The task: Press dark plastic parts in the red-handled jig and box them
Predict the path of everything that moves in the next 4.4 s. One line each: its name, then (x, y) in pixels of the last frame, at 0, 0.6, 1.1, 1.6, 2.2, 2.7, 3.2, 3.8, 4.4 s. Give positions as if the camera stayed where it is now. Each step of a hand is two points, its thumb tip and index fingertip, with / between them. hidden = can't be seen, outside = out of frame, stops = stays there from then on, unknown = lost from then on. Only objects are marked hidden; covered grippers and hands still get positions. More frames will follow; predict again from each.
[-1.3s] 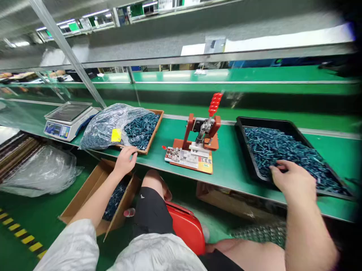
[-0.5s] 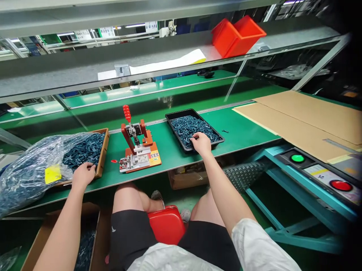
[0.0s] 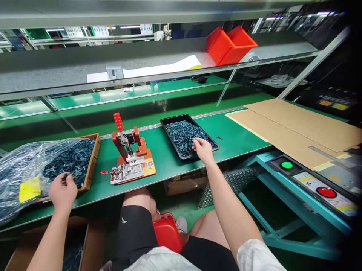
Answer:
large red press lever: (118, 122) (118, 122) (118, 122) (118, 122) (118, 122) (118, 122) (118, 122) (118, 122) (122, 148)
small dark plastic part: (66, 178) (122, 168) (130, 166) (130, 167) (131, 168) (132, 169) hidden hidden hidden
thin dark plastic part: (194, 143) (155, 162) (163, 159) (158, 161) (148, 163) hidden hidden hidden hidden
left hand: (70, 176)/(69, 175) (125, 168)/(127, 167) (130, 167)/(132, 167) (132, 167)/(133, 168) (135, 169)/(136, 166) (136, 173)/(137, 168) (129, 173)/(130, 168) (119, 160)/(120, 150) (132, 152)/(132, 141)
right hand: (192, 139)/(191, 140) (155, 157)/(154, 158) (163, 159)/(161, 159) (160, 159)/(157, 159) (146, 164)/(145, 164) (138, 167)/(135, 163) (140, 167)/(135, 163) (142, 165)/(138, 161) (144, 168)/(138, 164)

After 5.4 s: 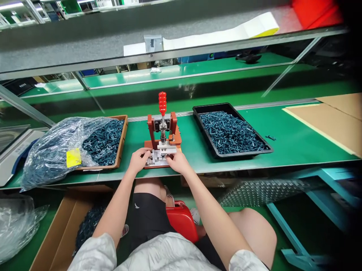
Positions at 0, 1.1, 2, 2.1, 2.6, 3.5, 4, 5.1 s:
small dark plastic part: hidden hidden hidden (106, 155) (115, 153) (155, 159) (157, 151) hidden
thin dark plastic part: hidden hidden hidden (227, 135) (196, 144) (183, 154) (180, 156) hidden
left hand: (150, 150)/(150, 156) (105, 208)/(100, 210) (109, 154)/(109, 156) (109, 153)/(107, 154) (115, 154)/(117, 146) (159, 160)/(161, 158) (157, 152)/(160, 151) (162, 159)/(162, 155)
right hand: (167, 155)/(164, 150) (213, 143)/(211, 140) (226, 134)/(225, 134) (224, 133)/(226, 133) (198, 143)/(197, 142) (184, 156)/(181, 156) (183, 155)/(180, 156) (164, 153)/(161, 148)

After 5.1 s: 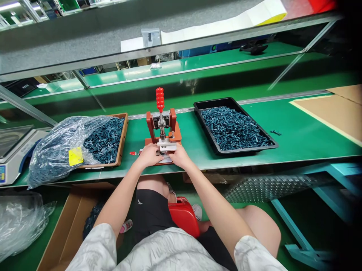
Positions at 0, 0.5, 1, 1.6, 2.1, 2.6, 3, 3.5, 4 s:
large red press lever: (160, 99) (160, 99) (160, 99) (160, 99) (160, 99) (160, 99) (164, 132) (159, 96) (159, 100)
left hand: (163, 157)/(163, 153) (163, 157)/(163, 153) (163, 157)/(163, 153) (163, 157)/(164, 154) (151, 141)/(146, 131) (146, 126)/(143, 114) (185, 136)/(178, 118) (158, 102)/(157, 89) (142, 146)/(144, 154)
right hand: (165, 151)/(161, 146) (173, 150)/(167, 147) (167, 152)/(163, 147) (168, 152)/(163, 146) (168, 152)/(163, 146) (168, 151)/(165, 148) (171, 153)/(165, 149) (170, 150)/(165, 146) (166, 152)/(164, 147)

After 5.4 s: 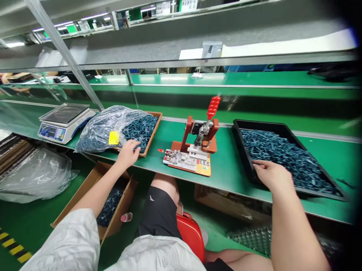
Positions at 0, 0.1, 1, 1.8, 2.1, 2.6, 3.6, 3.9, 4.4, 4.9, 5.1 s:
small dark plastic part: hidden hidden (138, 138) (178, 152) (183, 151) hidden hidden hidden hidden hidden hidden
thin dark plastic part: hidden hidden (277, 161) (214, 167) (213, 165) (213, 164) hidden hidden hidden hidden hidden
left hand: (138, 149)/(140, 146) (141, 144)/(141, 143) (142, 139)/(139, 138) (179, 152)/(180, 151) (185, 153)/(186, 154) (188, 155)/(187, 155) (188, 162)/(190, 158) (189, 161)/(190, 158) (157, 137)/(161, 133) (182, 140)/(183, 132) (186, 123)/(184, 114)

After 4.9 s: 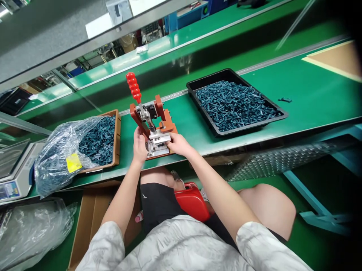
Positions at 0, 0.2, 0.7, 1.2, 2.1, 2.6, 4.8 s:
large red press lever: (134, 87) (134, 87) (138, 121) (142, 117) (132, 89) stops
left hand: (138, 136)/(139, 125) (126, 120)/(124, 109) (160, 127)/(146, 113) (143, 103)/(147, 115) (130, 122)/(123, 112) (126, 144)/(127, 154) (109, 149)/(106, 150)
right hand: (166, 142)/(162, 139) (165, 143)/(161, 140) (167, 145)/(159, 139) (167, 143)/(160, 139) (164, 141)/(162, 140) (163, 144)/(160, 137) (231, 109)/(231, 111)

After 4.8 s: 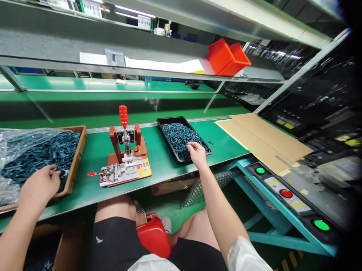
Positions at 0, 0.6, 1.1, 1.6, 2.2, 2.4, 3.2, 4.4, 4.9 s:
large red press lever: (123, 116) (123, 116) (123, 116) (123, 116) (123, 116) (123, 116) (123, 116) (123, 116) (120, 135)
small dark plastic part: (57, 170) (51, 170) (80, 168) (122, 165) hidden hidden hidden hidden hidden
thin dark plastic part: (188, 145) (162, 152) (153, 161) (149, 162) (149, 164) (144, 166) hidden hidden hidden
left hand: (62, 169)/(55, 171) (52, 173)/(55, 168) (83, 168)/(80, 164) (124, 165)/(126, 165) (127, 166)/(128, 165) (130, 171)/(127, 168) (130, 172)/(130, 168) (119, 127)/(111, 108) (131, 129)/(131, 122)
right hand: (187, 143)/(186, 144) (163, 151)/(161, 150) (154, 159)/(151, 158) (153, 161)/(149, 160) (151, 163)/(149, 162) (147, 164)/(145, 163) (135, 167)/(129, 160) (135, 165)/(131, 161) (138, 167)/(131, 162)

